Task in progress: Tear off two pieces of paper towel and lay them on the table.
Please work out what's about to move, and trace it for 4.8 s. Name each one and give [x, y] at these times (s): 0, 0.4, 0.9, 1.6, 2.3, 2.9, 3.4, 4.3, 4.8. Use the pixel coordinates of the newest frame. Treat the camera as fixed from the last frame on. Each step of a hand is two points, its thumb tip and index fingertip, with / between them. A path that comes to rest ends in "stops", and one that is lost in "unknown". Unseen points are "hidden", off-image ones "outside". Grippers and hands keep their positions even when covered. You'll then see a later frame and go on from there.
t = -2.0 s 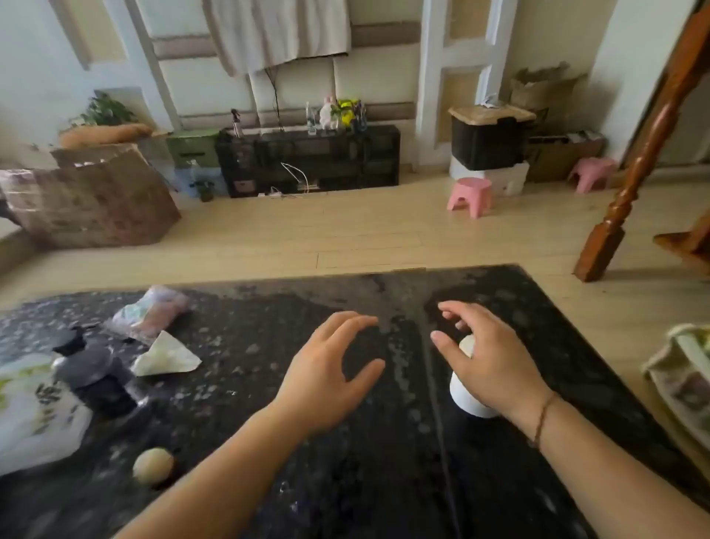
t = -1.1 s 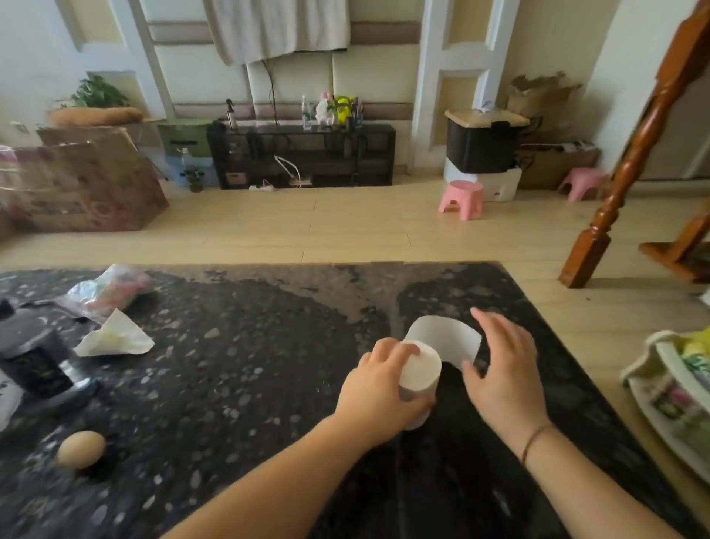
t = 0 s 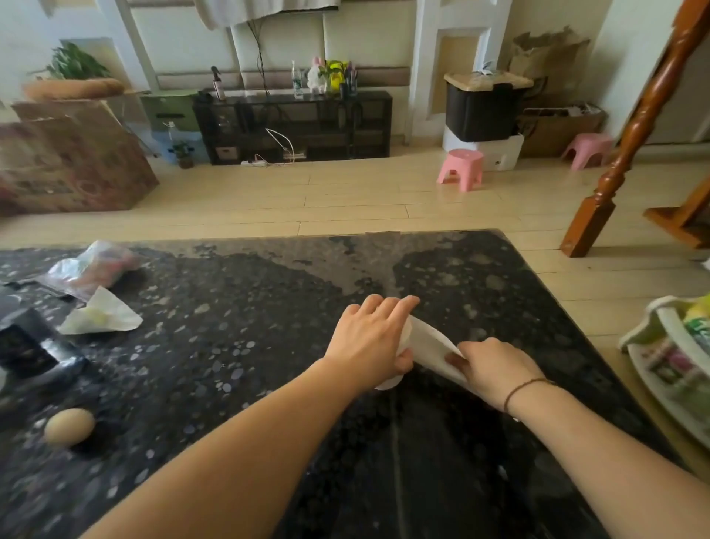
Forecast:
white paper towel roll: [394, 353] [402, 345] [371, 341] [366, 338] [378, 358] [372, 347] [357, 342] [339, 327] [339, 327]
short paper towel piece: hidden [525, 414] [322, 460] [274, 440] stops
long paper towel piece: hidden hidden hidden hidden hidden [441, 369] [445, 376] [288, 492] [290, 503]
left hand: [408, 348]/[412, 292] [409, 333]/[405, 296] [308, 413]/[301, 383] [116, 428]/[118, 405] [400, 380]/[380, 321] [371, 367]/[381, 326] [361, 348]/[364, 298] [256, 376]/[254, 356] [273, 468]/[280, 450]
right hand: [448, 351]/[457, 360] [505, 370]/[514, 390] [332, 415]/[332, 405] [349, 352]/[381, 296] [419, 366]/[416, 316] [417, 365]/[437, 329] [431, 340]/[446, 351] [282, 444]/[288, 426] [293, 461]/[327, 453]

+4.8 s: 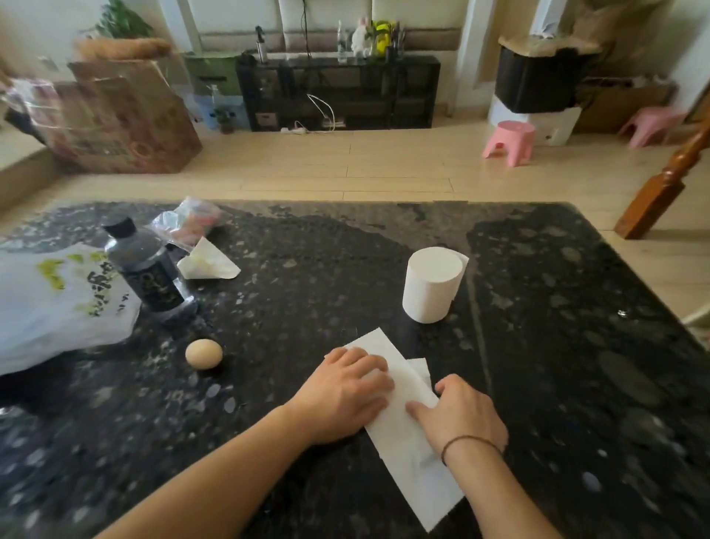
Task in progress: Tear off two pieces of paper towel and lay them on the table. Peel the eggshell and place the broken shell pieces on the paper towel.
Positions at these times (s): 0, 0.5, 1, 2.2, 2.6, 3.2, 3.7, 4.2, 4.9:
white paper towel roll: [433, 284] [433, 284] [429, 283] [519, 283] stops
long paper towel piece: [408, 428] [464, 415] stops
egg: [203, 353] [203, 353] [210, 351] [335, 388] [326, 378] [336, 366] [336, 366] [339, 368] [325, 342]
left hand: [385, 400]/[388, 386] [319, 372]/[320, 345] [217, 364]/[215, 330] [324, 403]/[341, 343] [309, 358]/[319, 348] [306, 364]/[318, 346] [312, 356]/[321, 348] [310, 355]/[322, 348] [324, 336]/[336, 328]
right hand: [407, 394]/[434, 391] [467, 402]/[496, 362] [405, 287]/[450, 230] [329, 386]/[327, 360] [316, 390]/[316, 359] [332, 389]/[334, 354] [325, 390]/[335, 354] [323, 376]/[335, 353] [335, 336]/[335, 328]

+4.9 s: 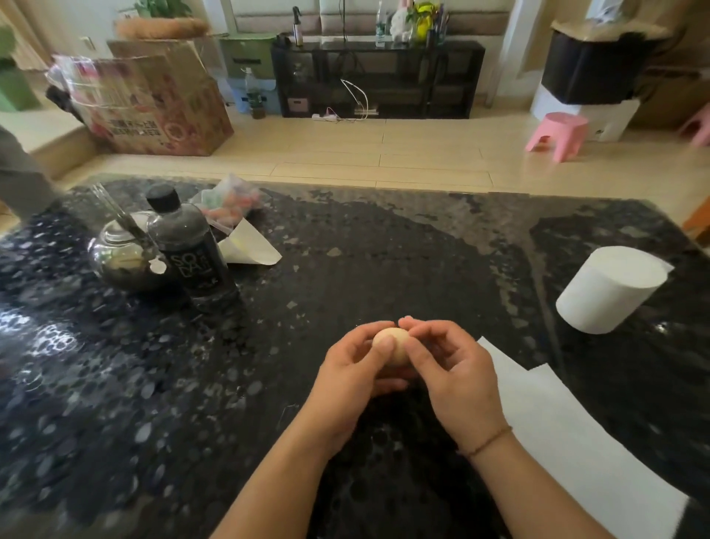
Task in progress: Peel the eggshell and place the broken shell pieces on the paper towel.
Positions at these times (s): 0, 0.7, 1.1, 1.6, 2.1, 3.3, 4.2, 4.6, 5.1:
egg: [392, 346] [393, 337] [403, 339] [445, 349] [477, 358] [468, 353] [468, 348] [465, 350] [473, 359]
left hand: [388, 339]/[400, 329] [406, 345]/[394, 319] [416, 349]/[404, 322] [445, 346]/[447, 332] [466, 351]/[483, 344] [466, 356]/[473, 335] [463, 347]/[467, 328] [448, 329]/[473, 344] [464, 343]/[478, 351]
right hand: [403, 339]/[406, 330] [418, 338]/[416, 327] [431, 337]/[428, 330] [512, 373]/[513, 391] [493, 352]/[491, 350] [489, 346]/[487, 356] [506, 350]/[495, 340] [497, 346]/[493, 337] [492, 362]/[484, 353]

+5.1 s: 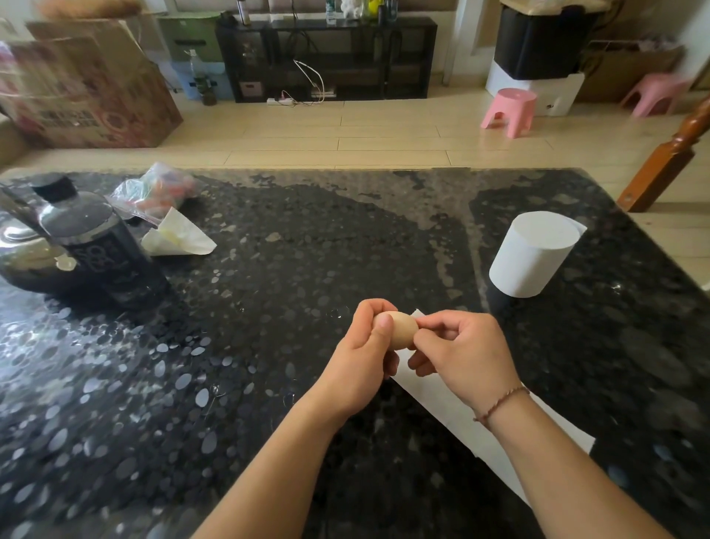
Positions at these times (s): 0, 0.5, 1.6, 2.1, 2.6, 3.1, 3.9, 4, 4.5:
egg: [396, 330] [395, 332] [382, 322] [390, 327] [389, 323] [392, 332] [387, 322] stops
left hand: [385, 315]/[401, 321] [391, 313]/[400, 320] [376, 301]/[407, 328] [386, 307]/[411, 327] [381, 301]/[411, 331] [387, 302]/[411, 342] [373, 299]/[407, 324] stops
right hand: [414, 332]/[407, 324] [415, 338]/[400, 332] [402, 320]/[397, 312] [412, 330]/[398, 320] [412, 318]/[401, 316] [414, 331]/[399, 323] [431, 338]/[421, 339] [423, 323]/[418, 327] [416, 327]/[402, 319]

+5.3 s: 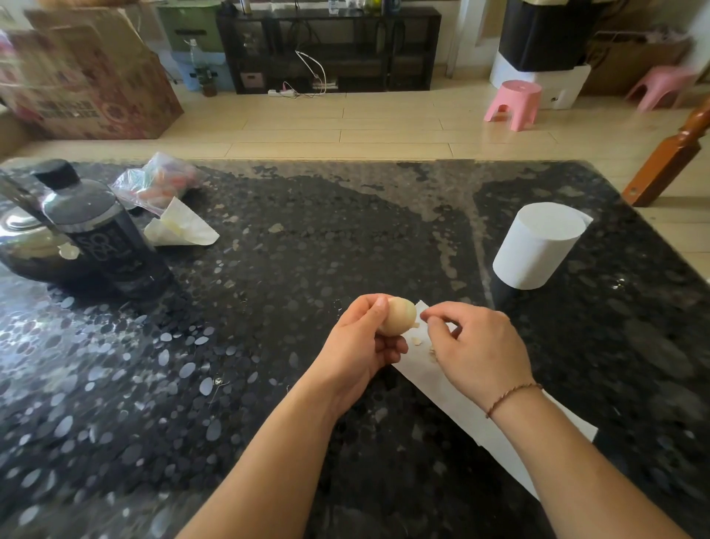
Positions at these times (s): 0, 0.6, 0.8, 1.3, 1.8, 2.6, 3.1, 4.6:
egg: [395, 316] [382, 314] [391, 315] [397, 312] [399, 315] [387, 315] [397, 318] [408, 297]
left hand: [383, 299]/[403, 308] [366, 293]/[393, 306] [378, 294]/[405, 305] [392, 308]/[416, 302] [393, 310]/[417, 305] [380, 303]/[412, 307] [387, 308]/[419, 318] [401, 320]/[403, 283]
right hand: [430, 311]/[419, 319] [423, 329]/[427, 344] [422, 324]/[436, 338] [419, 313]/[413, 305] [421, 315]/[415, 297] [414, 314]/[420, 313] [424, 307]/[414, 297] [428, 296]/[425, 290]

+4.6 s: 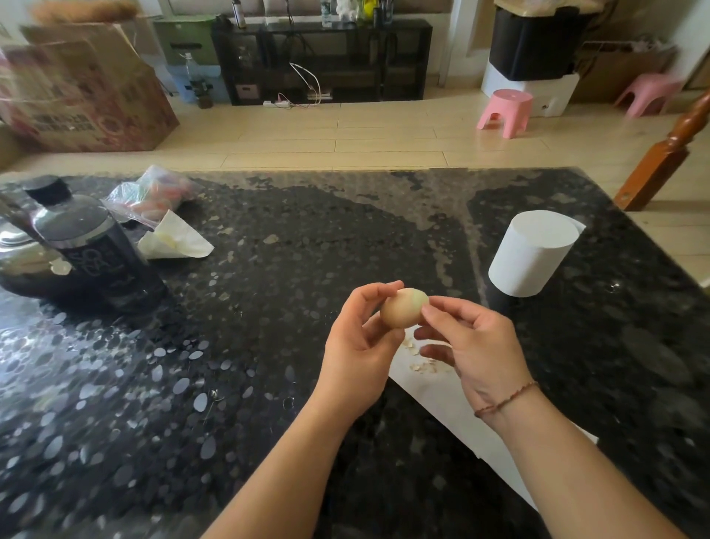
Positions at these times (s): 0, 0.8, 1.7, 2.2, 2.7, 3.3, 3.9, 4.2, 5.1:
egg: [404, 308] [413, 320] [407, 312] [396, 313] [401, 313] [401, 312] [404, 313] [414, 319] [412, 318]
left hand: [397, 331]/[398, 294] [407, 340]/[415, 325] [417, 329]/[400, 302] [380, 304]/[395, 303] [407, 323]/[394, 302] [405, 319]/[394, 303] [410, 322]/[398, 303] [416, 328]/[407, 306] [401, 318]/[410, 306]
right hand: [424, 307]/[420, 300] [423, 328]/[419, 304] [432, 316]/[431, 297] [435, 321]/[428, 315] [420, 316]/[414, 321] [419, 306]/[412, 318] [425, 314]/[415, 316] [432, 319]/[423, 319] [433, 319]/[424, 317]

